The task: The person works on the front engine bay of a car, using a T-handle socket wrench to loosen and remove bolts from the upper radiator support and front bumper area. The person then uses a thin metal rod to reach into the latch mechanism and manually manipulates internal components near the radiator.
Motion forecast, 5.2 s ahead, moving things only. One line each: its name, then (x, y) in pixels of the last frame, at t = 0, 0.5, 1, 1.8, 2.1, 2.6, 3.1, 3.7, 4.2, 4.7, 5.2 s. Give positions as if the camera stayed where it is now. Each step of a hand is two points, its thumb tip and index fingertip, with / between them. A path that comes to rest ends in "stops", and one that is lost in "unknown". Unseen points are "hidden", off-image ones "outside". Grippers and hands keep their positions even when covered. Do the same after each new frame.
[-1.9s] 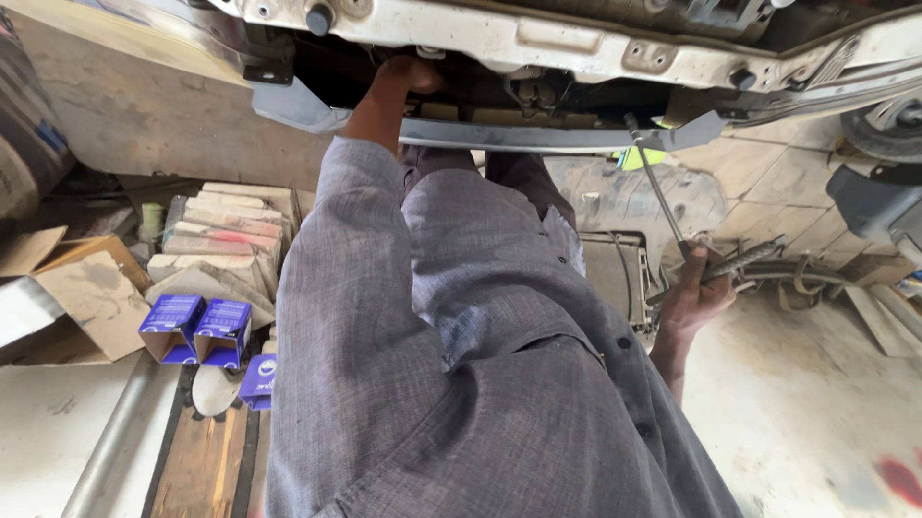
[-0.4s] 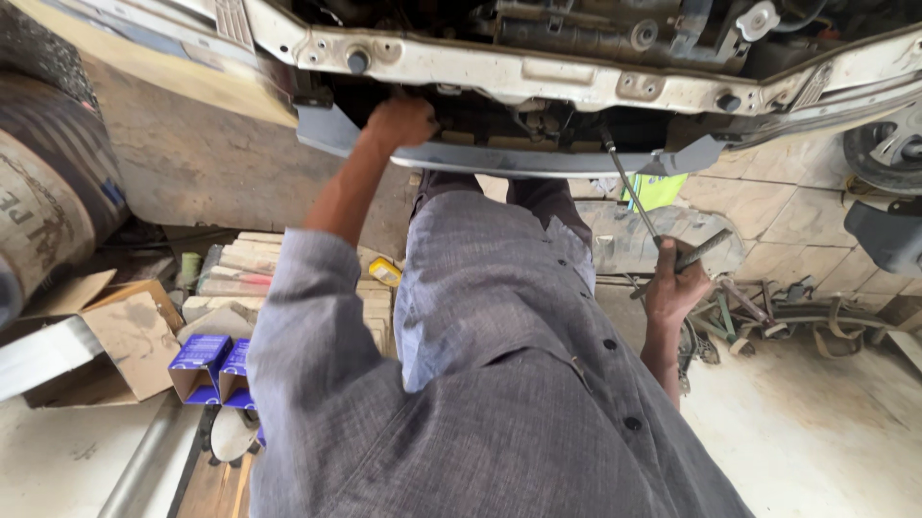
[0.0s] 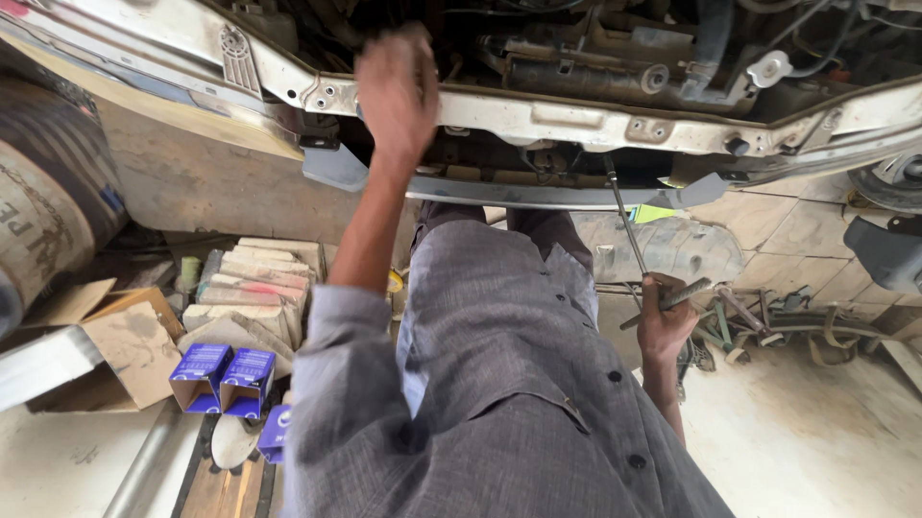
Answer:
T-handle socket wrench: (637, 252) (645, 235) (633, 219) (633, 210) (649, 224) (657, 234) (655, 244) (646, 242) (639, 248) (597, 257) (471, 164)
small thin metal rod tool: hidden hidden (467, 68) (447, 64) (438, 61) hidden hidden hidden hidden hidden (640, 155)
left hand: (426, 51)/(419, 35) (442, 3)/(446, 34) (428, 43)/(444, 65) (414, 23)/(412, 48) (412, 24)/(400, 43) (510, 128)/(493, 123) (505, 125)/(478, 117) (490, 107)/(478, 102) (495, 101)/(496, 105) (521, 123)/(532, 115) (459, 175)/(454, 187)
right hand: (650, 280)/(654, 279) (661, 269)/(667, 268) (644, 236)/(645, 234) (649, 223)/(643, 221) (668, 244)/(662, 241) (678, 260)/(671, 254) (676, 263)/(669, 262) (670, 260)/(663, 257) (670, 268)/(659, 268) (642, 286)/(638, 284) (622, 150)/(630, 133)

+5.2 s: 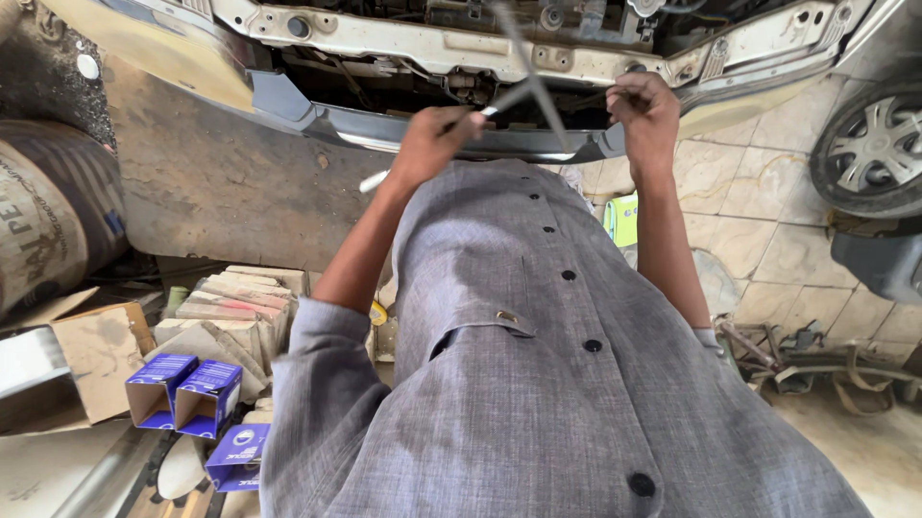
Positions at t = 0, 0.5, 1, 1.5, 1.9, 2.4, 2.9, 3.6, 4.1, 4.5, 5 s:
T-handle socket wrench: (487, 112) (384, 82) (385, 88) (388, 91) (389, 92) (396, 92) (397, 104) (413, 91) (407, 88) (409, 65) (379, 14)
small thin metal rod tool: (628, 98) (566, 65) (571, 87) (560, 74) (564, 69) (570, 64) (576, 58) (581, 93) (572, 65) (594, 38) hidden
left hand: (478, 119)/(471, 139) (377, 95)/(392, 121) (379, 97)/(392, 123) (383, 96)/(395, 124) (383, 102)/(396, 126) (390, 102)/(400, 128) (393, 112)/(402, 137) (411, 101)/(419, 125) (412, 94)/(417, 118) (418, 57)/(412, 72) outside
right hand: (612, 97)/(618, 80) (558, 69)/(556, 60) (558, 85)/(564, 80) (557, 76)/(557, 70) (557, 73)/(550, 64) (543, 62)/(547, 61) (565, 56)/(572, 48) (567, 105)/(576, 83) (560, 64)/(566, 57) (599, 28)/(588, 31) (606, 13)/(605, 16)

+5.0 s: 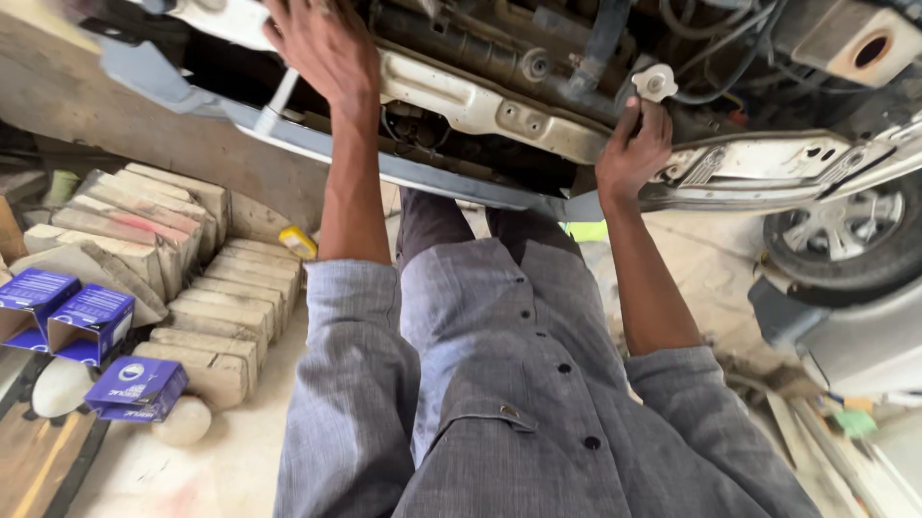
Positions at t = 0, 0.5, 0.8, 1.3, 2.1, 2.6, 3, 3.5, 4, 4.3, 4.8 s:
T-handle socket wrench: (305, 55) (352, 61) (367, 79) (377, 83) (396, 78) (398, 70) (404, 79) (409, 86) (375, 156) (387, 235) (405, 275)
left hand: outside (344, 41)/(349, 28) (363, 81)/(371, 69) (381, 91)/(378, 68) (404, 81)/(399, 53) (409, 70)/(407, 56) (417, 73)/(413, 59) (416, 78)/(418, 72) (383, 146)/(381, 140) (400, 230)/(393, 218) (411, 261)/(410, 266)
right hand: (634, 102)/(636, 97) (645, 131)/(641, 130) (643, 135)/(639, 138) (644, 142)/(643, 143) (660, 154)/(656, 157) (666, 175)/(663, 177) (672, 175)/(671, 177) (690, 180)/(700, 173) (622, 194)/(631, 193) (587, 212)/(590, 208) outside

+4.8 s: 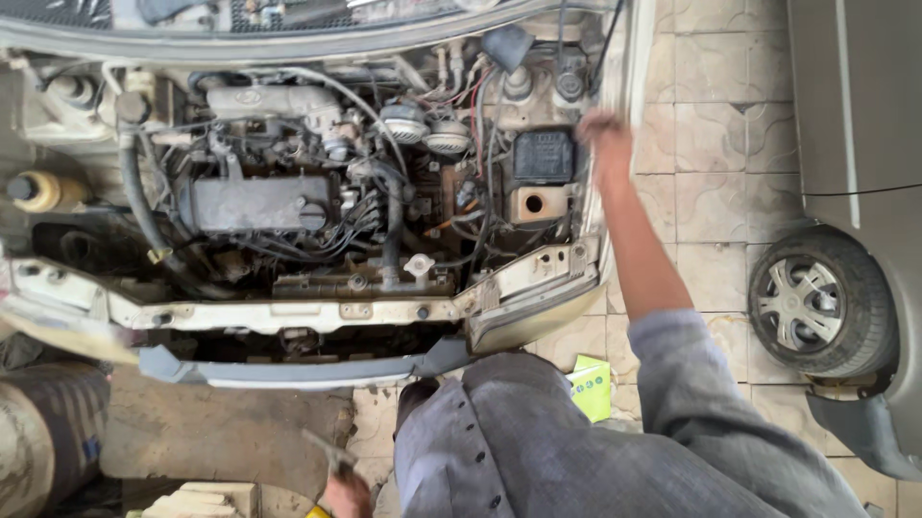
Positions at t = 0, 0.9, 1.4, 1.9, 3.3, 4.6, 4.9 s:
T-handle socket wrench: (340, 468) (371, 459) (386, 454) (382, 451) outside (366, 363) (361, 370)
right hand: (590, 129)/(591, 120) (567, 7)/outside unknown

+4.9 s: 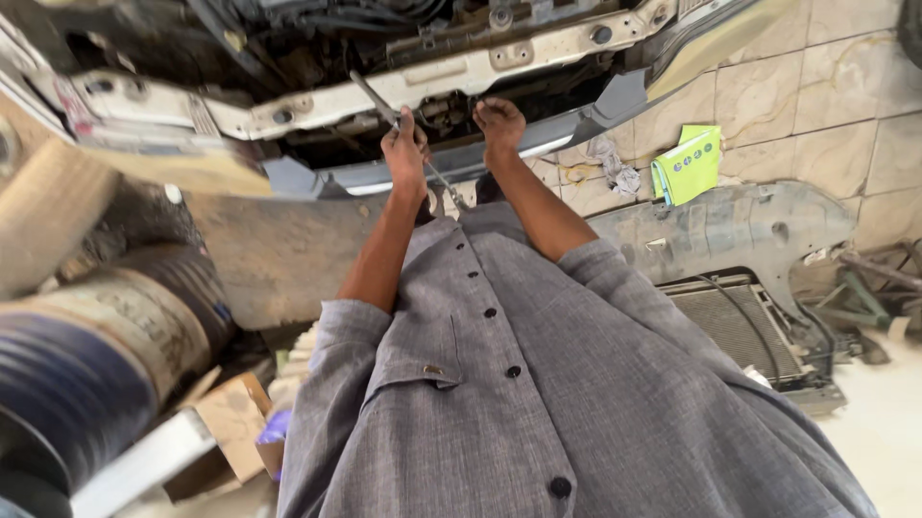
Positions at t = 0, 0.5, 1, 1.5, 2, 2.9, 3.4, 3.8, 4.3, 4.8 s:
T-handle socket wrench: (415, 147) (417, 145) (410, 143) (404, 145) (400, 143) (402, 137) (516, 201) (547, 214) (524, 207) (503, 207)
left hand: (403, 109)/(414, 145) (418, 106)/(420, 142) (410, 103)/(412, 136) (404, 106)/(406, 139) (398, 105)/(400, 138) (405, 104)/(408, 132) (537, 224)/(526, 214) (555, 234)/(552, 226) (514, 175)/(516, 169) (500, 169)/(500, 170)
right hand: (478, 103)/(485, 99) (504, 104)/(504, 105) (519, 90)/(521, 89) (528, 85)/(521, 93) (528, 86)/(520, 92) (531, 86)/(520, 94) (560, 231)/(565, 219) (575, 263)/(569, 262) (541, 252)/(533, 247) (508, 258)/(522, 241)

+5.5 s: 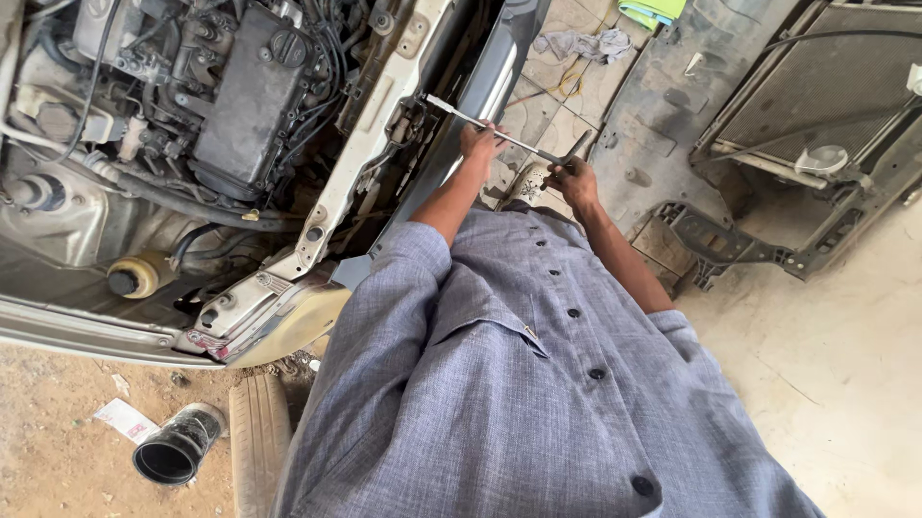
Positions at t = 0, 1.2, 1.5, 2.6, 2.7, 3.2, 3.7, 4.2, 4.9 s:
right hand: (556, 163)/(553, 161) (560, 177)/(572, 142) (550, 167)/(552, 164) (546, 174)/(548, 156) (543, 172)/(548, 160) (554, 176)/(566, 147) (556, 158)/(562, 142) (543, 162)/(553, 142) (551, 150)/(542, 152)

